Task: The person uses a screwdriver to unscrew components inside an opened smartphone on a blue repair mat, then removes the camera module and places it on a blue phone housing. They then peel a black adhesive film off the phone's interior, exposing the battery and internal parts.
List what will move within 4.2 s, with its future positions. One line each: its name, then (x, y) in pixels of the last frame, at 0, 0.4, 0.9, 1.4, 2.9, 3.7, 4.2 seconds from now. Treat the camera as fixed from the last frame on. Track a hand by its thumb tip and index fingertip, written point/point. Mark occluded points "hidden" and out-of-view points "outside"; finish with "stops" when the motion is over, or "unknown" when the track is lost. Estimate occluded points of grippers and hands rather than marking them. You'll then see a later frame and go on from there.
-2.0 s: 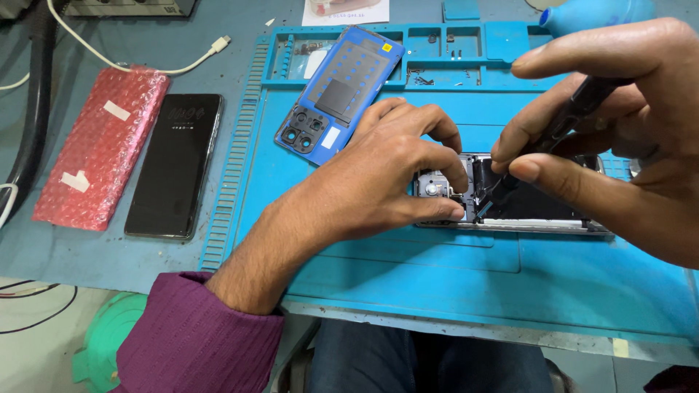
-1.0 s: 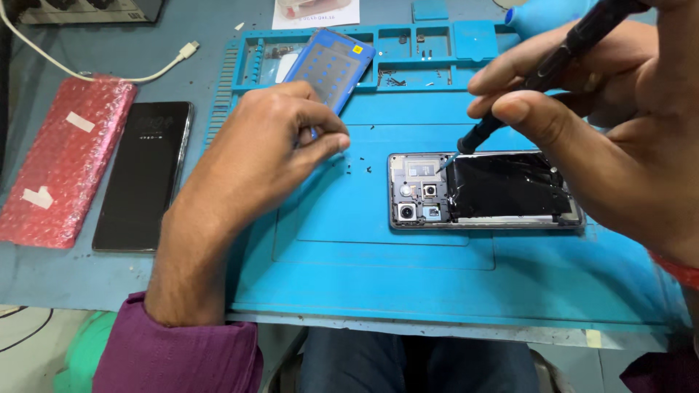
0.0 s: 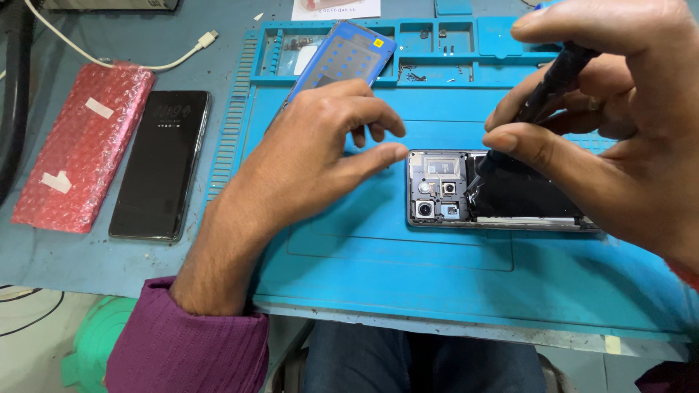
black precision screwdriver: (529, 111) (519, 128) (522, 119) (534, 96) (524, 110) (527, 112) (577, 81)
left hand: (404, 154)/(393, 135) (490, 184)/(501, 72) (482, 179)/(506, 61) (482, 166)/(493, 57) (498, 193)/(513, 61) (455, 175)/(463, 152) (441, 191)/(431, 176)
right hand: (498, 132)/(537, 23) (500, 151)/(498, 70) (506, 150)/(516, 43) (498, 146)/(514, 35) (504, 150)/(515, 42) (506, 146)/(535, 23) (547, 102)/(544, 60)

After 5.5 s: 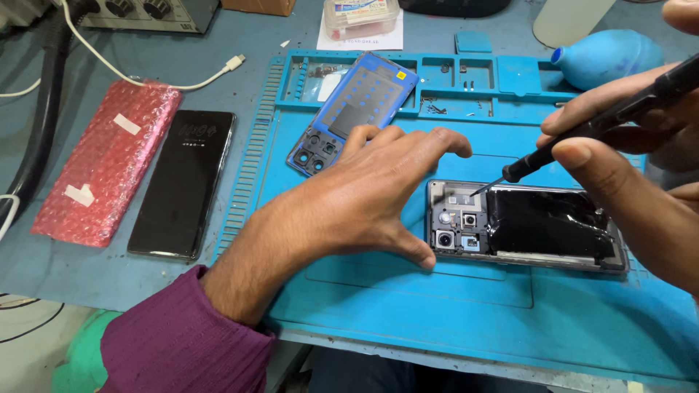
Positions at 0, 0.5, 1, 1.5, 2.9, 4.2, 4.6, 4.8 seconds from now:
black precision screwdriver: (588, 131) (598, 131) (595, 133) (592, 134) (594, 92) (524, 151) stops
opened smartphone: (523, 226) (535, 222) stops
left hand: (428, 270)/(469, 152) (437, 254)/(494, 135) (434, 255)/(494, 128) (433, 254)/(496, 138) (432, 258)/(465, 183) (439, 251)/(486, 170) (441, 257)/(490, 163) (441, 259)/(486, 167)
right hand: (564, 142)/(595, 56) (574, 138)/(578, 118) (568, 147)/(573, 126) (573, 146)/(582, 118) (613, 101)/(630, 94) (587, 233)/(558, 190) (594, 297)/(535, 226) (610, 295)/(528, 230)

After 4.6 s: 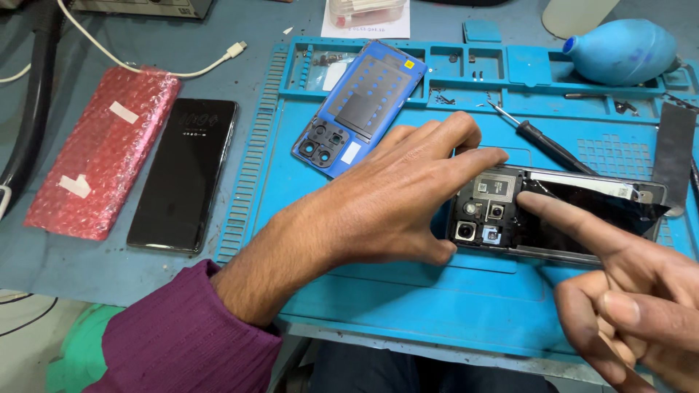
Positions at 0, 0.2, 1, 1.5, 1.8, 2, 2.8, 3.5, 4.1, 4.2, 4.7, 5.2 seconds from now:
opened smartphone: (553, 215) (552, 216) (548, 215) (545, 217) (544, 218) (545, 217) (545, 223) stops
black camera cover plate: (485, 209) (485, 209) (484, 208) (486, 206) (482, 205) (481, 205) (477, 207) (433, 76) (438, 63) (436, 63) (424, 54) (368, 70)
left hand: (449, 250)/(502, 154) (448, 252)/(496, 159) (444, 251)/(501, 161) (444, 247)/(497, 160) (447, 251)/(490, 160) (449, 256)/(482, 161) (463, 234)/(474, 182) (420, 99)/(425, 6) (415, 86)/(405, 72) (416, 82)/(405, 65) (396, 62)/(393, 50) (364, 85)/(354, 76)
right hand: (603, 290)/(540, 219) (621, 287)/(534, 223) (617, 215)/(522, 199) (555, 237)/(545, 179) (531, 268)/(545, 162) (522, 273)/(530, 167) (525, 270)/(542, 176) stops

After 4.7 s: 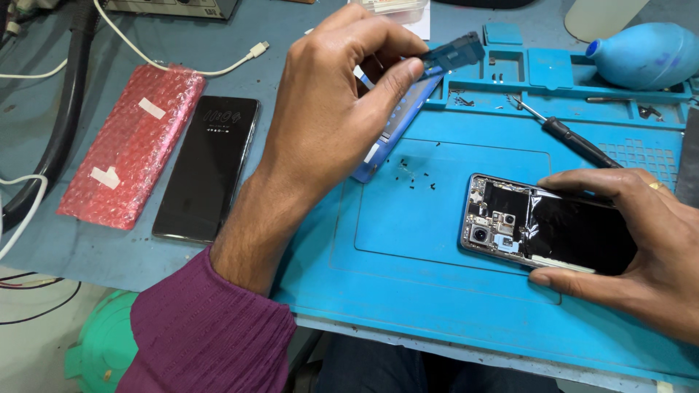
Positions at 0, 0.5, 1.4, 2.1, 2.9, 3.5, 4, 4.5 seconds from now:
black camera cover plate: (448, 57) (389, 71) (375, 91) (358, 80) (385, 84) stops
blue phone back housing: (395, 120) (395, 120) (382, 77) (361, 74) (395, 81) (384, 82) stops
tiny black screws: (415, 177) (415, 177) (415, 177) (415, 177) (415, 177) hidden hidden (394, 145)
left hand: (418, 63)/(415, 52) (384, 85)/(374, 77) (379, 128)/(364, 56) (370, 116)/(335, 40) (364, 107)/(412, 27) (447, 204)/(449, 144) (433, 263)/(450, 195) (399, 195)/(380, 114)

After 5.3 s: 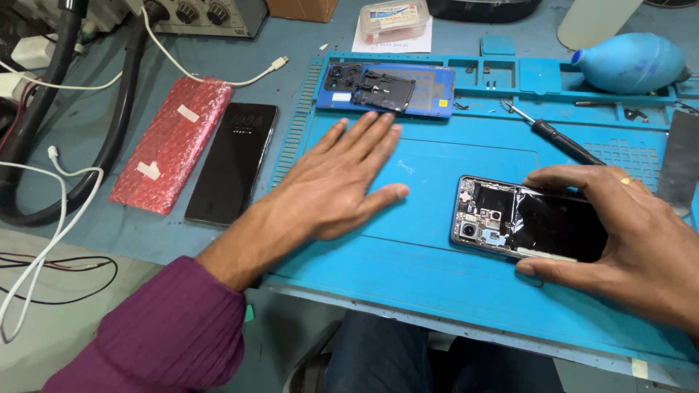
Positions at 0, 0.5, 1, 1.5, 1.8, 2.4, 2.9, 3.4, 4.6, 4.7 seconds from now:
tiny black screws: (352, 134) (325, 128) stops
left hand: (402, 193)/(391, 125) (414, 261)/(395, 173) (376, 188)/(347, 118) (396, 221)/(371, 144) (389, 211)/(361, 137) (375, 189)/(340, 121) (415, 197)/(394, 128) (384, 185)/(348, 118) (366, 187)/(332, 123) (365, 192)/(335, 125)
right hand: (527, 265)/(542, 178) (526, 266)/(539, 178) (525, 267)/(538, 179) (524, 266)/(537, 179) (524, 267)/(536, 177) (522, 270)/(531, 179) stops

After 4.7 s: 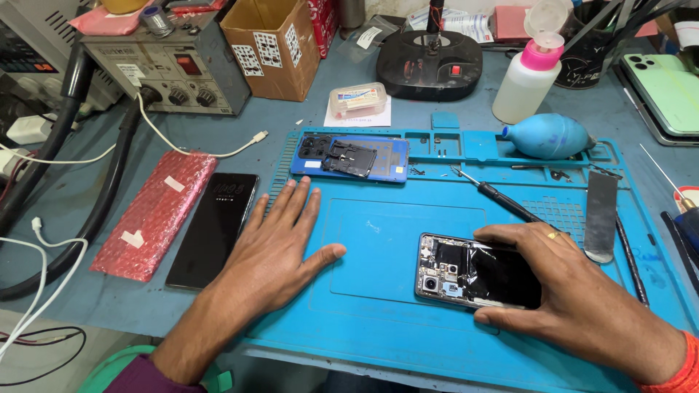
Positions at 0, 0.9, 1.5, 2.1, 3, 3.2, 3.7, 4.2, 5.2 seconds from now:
opened smartphone: (493, 274) (497, 275) (485, 279) (483, 274) (487, 276) (486, 275) (485, 277) (474, 274) (479, 279)
black adhesive film: (505, 276) (505, 276) (505, 276) (506, 275) (516, 276) (515, 279) (516, 284) (521, 277) (505, 258)
left hand: (339, 250)/(311, 189) (424, 338)/(441, 203) (418, 322)/(437, 237) (416, 318)/(434, 238) (420, 319)/(437, 237) (419, 319)/(438, 237) (420, 318)/(436, 238) (419, 310)/(436, 232) (414, 315)/(426, 279)
right hand: (484, 319)/(483, 234) (488, 321)/(487, 235) (491, 333)/(484, 240) (494, 309)/(496, 246) (503, 295)/(523, 269) (511, 275)/(524, 274) (522, 274)/(532, 288) (531, 251)/(546, 255) (501, 222)/(515, 246)

